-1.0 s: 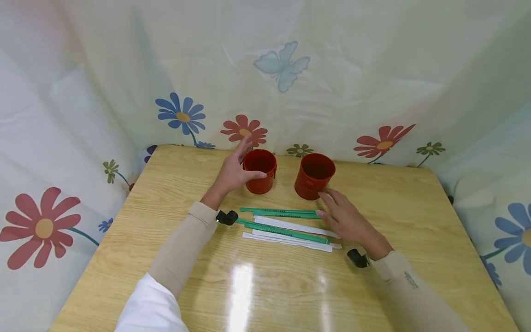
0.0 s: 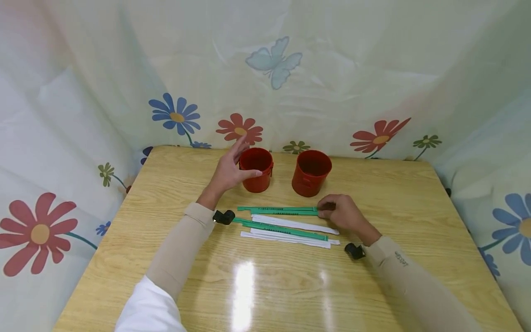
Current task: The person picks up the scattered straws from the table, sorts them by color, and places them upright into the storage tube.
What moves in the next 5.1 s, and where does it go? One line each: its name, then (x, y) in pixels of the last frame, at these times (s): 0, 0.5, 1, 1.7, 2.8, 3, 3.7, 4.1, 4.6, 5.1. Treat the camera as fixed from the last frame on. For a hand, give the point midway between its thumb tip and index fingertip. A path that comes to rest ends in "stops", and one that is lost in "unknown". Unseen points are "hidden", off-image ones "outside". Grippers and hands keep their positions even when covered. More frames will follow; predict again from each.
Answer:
green paper-wrapped straw: (286, 212) (286, 212) (291, 198) (297, 160) (272, 113) (262, 116) (252, 144) stops
right hand: (329, 211) (330, 215) (332, 210) (321, 192) (282, 152) (273, 151) (278, 161) (298, 180) (323, 203) (319, 208)

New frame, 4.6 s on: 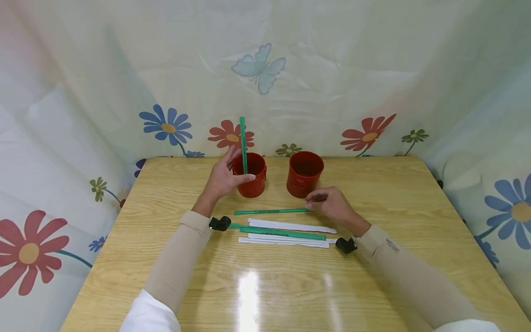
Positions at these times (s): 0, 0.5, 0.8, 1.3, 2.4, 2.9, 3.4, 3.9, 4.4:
green paper-wrapped straw: (273, 211) (273, 211) (273, 212) (277, 211) (283, 136) (258, 119) (254, 150) stops
right hand: (317, 203) (314, 208) (314, 210) (316, 210) (292, 178) (267, 158) (264, 158) (286, 175) (317, 211)

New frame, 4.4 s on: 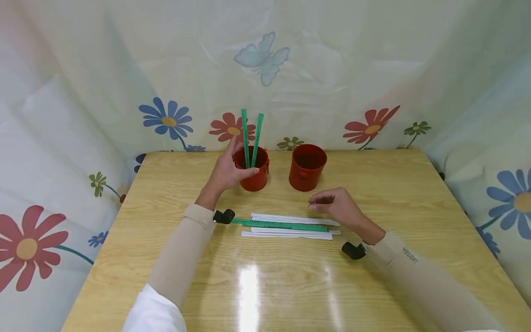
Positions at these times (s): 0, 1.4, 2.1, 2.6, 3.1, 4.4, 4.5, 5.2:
green paper-wrapped straw: (285, 226) (283, 227) (284, 201) (296, 167) (284, 134) (264, 130) (271, 143) (271, 143)
right hand: (320, 205) (327, 228) (330, 220) (325, 204) (302, 180) (269, 153) (270, 152) (295, 190)

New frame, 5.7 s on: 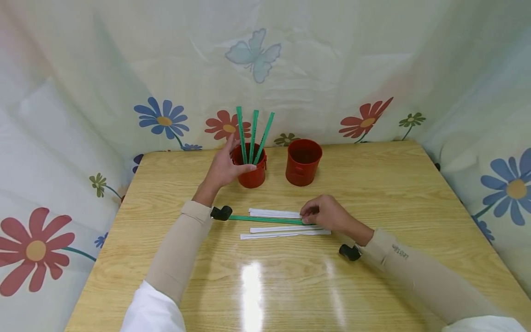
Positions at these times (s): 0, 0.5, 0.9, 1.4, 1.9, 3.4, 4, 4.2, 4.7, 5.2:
green paper-wrapped straw: (270, 220) (270, 223) (268, 222) (274, 214) (283, 164) (261, 106) (251, 109) (249, 117) (257, 138) (257, 138)
right hand: (313, 219) (313, 222) (314, 222) (321, 216) (312, 197) (267, 150) (262, 150) (261, 151) (278, 171) (307, 198)

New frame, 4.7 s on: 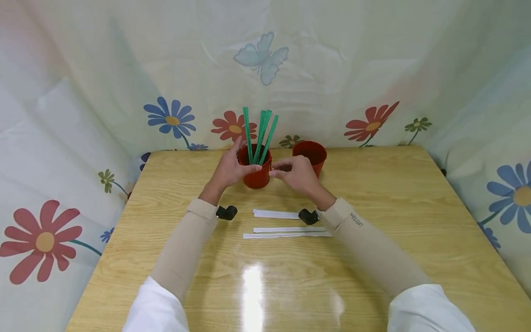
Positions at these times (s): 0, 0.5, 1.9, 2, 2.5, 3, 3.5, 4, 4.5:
white paper-wrapped straw: (294, 214) (294, 214) (299, 215) (299, 215) (304, 212) (331, 192) (350, 137) (337, 111) (323, 107)
left hand: (263, 151) (268, 149) (317, 150) stops
right hand: (282, 171) (311, 199) (339, 217) (339, 217) (345, 216) (370, 215) (351, 178) (333, 154) (325, 147)

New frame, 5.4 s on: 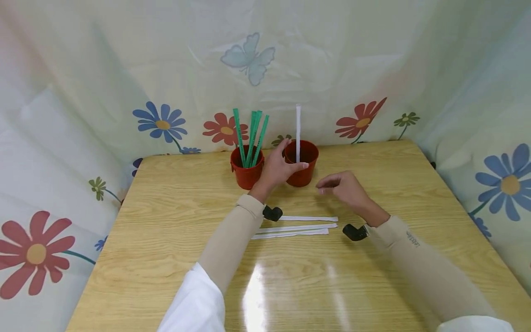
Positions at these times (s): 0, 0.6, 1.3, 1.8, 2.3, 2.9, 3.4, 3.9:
white paper-wrapped straw: (296, 219) (296, 219) (297, 220) (317, 217) (321, 182) (314, 140) (320, 115) (312, 107)
right hand: (329, 189) (332, 217) (341, 221) (355, 217) (346, 200) (329, 173) (322, 153) (319, 143)

